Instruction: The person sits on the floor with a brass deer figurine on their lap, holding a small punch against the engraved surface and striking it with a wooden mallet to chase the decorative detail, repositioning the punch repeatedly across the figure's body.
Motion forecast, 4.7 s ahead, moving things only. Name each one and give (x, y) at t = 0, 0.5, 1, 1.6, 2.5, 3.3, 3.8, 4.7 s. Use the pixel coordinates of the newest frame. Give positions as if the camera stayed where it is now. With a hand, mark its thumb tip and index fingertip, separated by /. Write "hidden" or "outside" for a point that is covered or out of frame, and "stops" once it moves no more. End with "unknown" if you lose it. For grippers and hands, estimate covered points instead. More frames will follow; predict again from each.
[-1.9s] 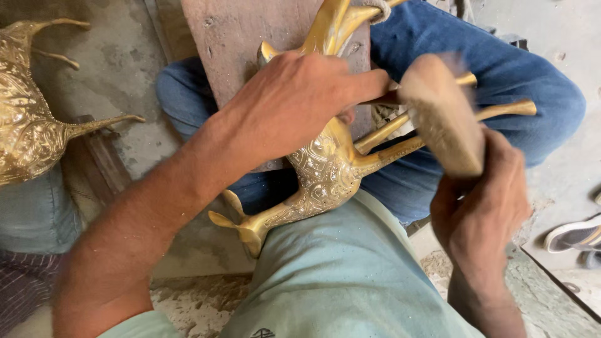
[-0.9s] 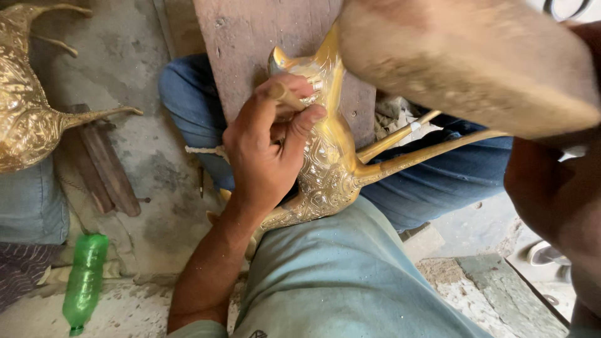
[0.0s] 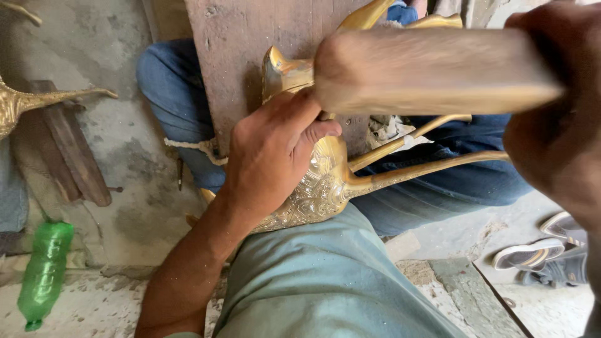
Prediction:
wooden mallet block: (441, 71) (438, 17) (387, 48) (418, 240) (488, 74) (483, 176) (555, 135) (332, 95)
small metal punch: (326, 113) (314, 89) (306, 98) (300, 151) (361, 96) (406, 129) (302, 98) hidden
left hand: (342, 127)/(329, 88) (333, 116)/(309, 109) (326, 114)/(301, 107) (331, 134)/(310, 129) (360, 125)/(349, 94) (375, 122)/(377, 121) (335, 121)/(313, 95) (313, 127)/(299, 113)
right hand: (537, 98)/(526, 32) (513, 54)/outside (528, 51)/outside (480, 185)/(549, 88) (521, 139)/(549, 83) (429, 216)/(473, 189) (478, 198)/(521, 183) (476, 109)/(466, 51)

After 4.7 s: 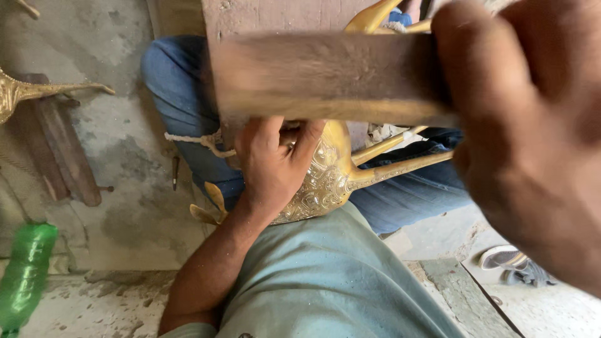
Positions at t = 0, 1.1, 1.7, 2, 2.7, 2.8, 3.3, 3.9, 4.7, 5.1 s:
wooden mallet block: (343, 80) hidden (355, 97) (377, 95) (451, 90) (455, 103) (459, 184) (442, 146) (485, 65) (403, 68)
small metal punch: hidden hidden hidden hidden (378, 88) (385, 96) (399, 128) (396, 112) (327, 92) (332, 104)
left hand: (318, 118)/(305, 105) (321, 121)/(305, 123) (318, 129)/(307, 117) (330, 127)/(319, 113) (366, 120)/(360, 92) (367, 122)/(363, 99) (363, 135)/(372, 120) (368, 116)/(384, 104) (353, 110)/(327, 102) (355, 114)/(327, 107)

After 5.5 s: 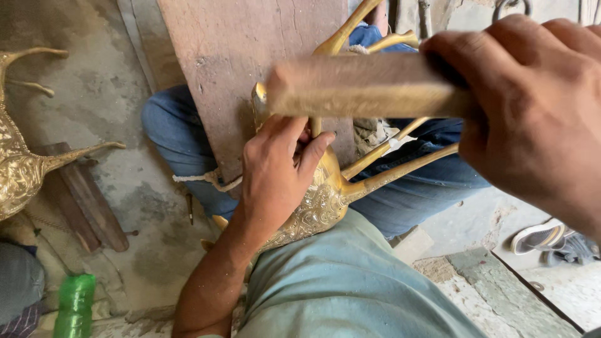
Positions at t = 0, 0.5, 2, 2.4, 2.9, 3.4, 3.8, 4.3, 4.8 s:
wooden mallet block: (371, 86) (449, 85) (506, 149) (390, 120) (461, 166) (451, 200) (485, 208) (492, 132) (458, 116)
small metal punch: (315, 127) (360, 115) (311, 120) (319, 136) (359, 144) (358, 150) (359, 158) (337, 137) (293, 119)
left hand: (333, 137)/(310, 125) (347, 142)/(342, 124) (322, 142)/(311, 113) (328, 152)/(317, 126) (336, 154)/(337, 144) (334, 161)/(340, 147) (333, 158)/(346, 150) (322, 151)/(333, 130) (306, 136)/(298, 114)
right hand: (462, 87)/(437, 43) (457, 170)/(484, 117) (436, 205)/(468, 184) (471, 165)/(462, 117) (432, 209)/(454, 186) (409, 219)/(438, 212) (424, 212)/(463, 202) (445, 179)/(467, 152) (446, 146)/(459, 93)

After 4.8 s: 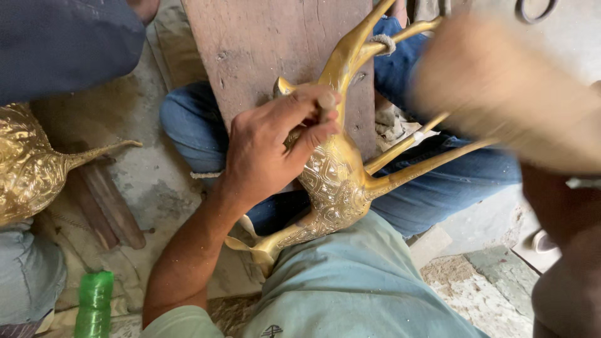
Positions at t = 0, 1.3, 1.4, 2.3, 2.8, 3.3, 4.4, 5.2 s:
wooden mallet block: (512, 99) (337, 93) (434, 31) (307, 35) (337, 101) (373, 31) (301, 107) (236, 80)
small metal punch: (325, 106) (328, 120) (328, 121) (325, 125) (322, 124) (318, 123) hidden hidden
left hand: (339, 124)/(331, 100) (340, 138)/(335, 122) (339, 140)/(335, 123) (332, 146)/(331, 124) (330, 142)/(328, 131) (339, 136)/(326, 115) (326, 140)/(324, 124) (324, 135)/(324, 119)
right hand: (494, 134)/(517, 72) (462, 106)/(459, 65) (446, 113)/(461, 61) (439, 107)/(434, 66) (442, 102)/(445, 66) (456, 131)/(467, 54) (430, 90)/(424, 37) (418, 93)/(427, 53)

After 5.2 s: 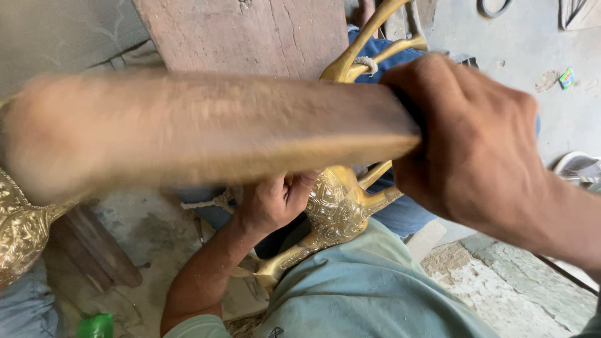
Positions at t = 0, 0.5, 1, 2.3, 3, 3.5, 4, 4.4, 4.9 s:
wooden mallet block: (225, 131) (420, 126) (509, 146) (377, 87) (451, 47) (375, 107) (386, 131) (384, 136) (466, 135)
small metal punch: hidden (277, 135) (366, 138) (308, 154) (312, 154) (310, 152) (294, 148) (280, 143) (259, 136)
left hand: (315, 166)/(313, 150) (311, 147)/(300, 130) (371, 159)/(368, 133) (327, 159)/(314, 145) (333, 158)/(320, 142) (327, 159)/(316, 151) (326, 161)/(316, 146) (324, 165)/(316, 148) (289, 143)/(266, 124)
right hand: (404, 128)/(410, 93) (478, 159)/(503, 125) (500, 193)/(536, 165) (485, 99)/(467, 17) (497, 102)/(456, 32) (500, 117)/(483, 46) (511, 131)/(473, 71) (504, 145)/(470, 82) (552, 157)/(556, 101)

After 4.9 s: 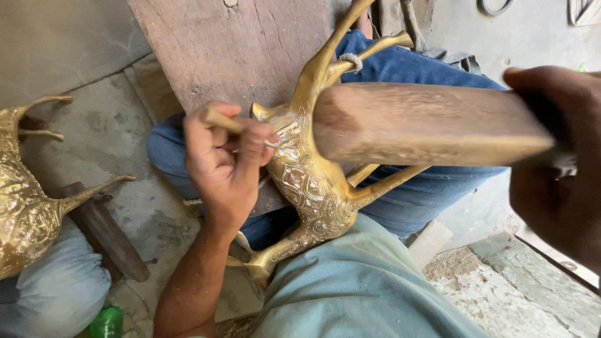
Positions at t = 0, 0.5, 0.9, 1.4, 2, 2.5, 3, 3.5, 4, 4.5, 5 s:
wooden mallet block: (437, 125) (488, 114) (447, 109) (406, 103) (397, 119) (396, 123) (410, 130) (444, 134) (456, 139) (418, 155) (500, 157)
small metal punch: (235, 126) (306, 144) (310, 146) hidden hidden hidden hidden (301, 137) (332, 151) (330, 155) (328, 158)
left hand: (263, 132)/(243, 115) (324, 151)/(321, 126) (321, 156)/(318, 137) (311, 157)/(311, 127) (314, 157)/(311, 133) (313, 155)/(309, 135) (313, 152)/(313, 128) (320, 150)/(318, 129) (337, 165)/(339, 140) (329, 166)/(336, 142) (328, 171)/(330, 152)
right hand: (523, 147)/(517, 87) (521, 142)/(544, 90) (498, 121)/(483, 64) (515, 133)/(484, 82) (510, 137)/(481, 71) (495, 131)/(480, 65) (497, 143)/(481, 81) (506, 156)/(502, 108) (494, 161)/(511, 118) (491, 167)/(482, 126) (473, 177)/(485, 130)

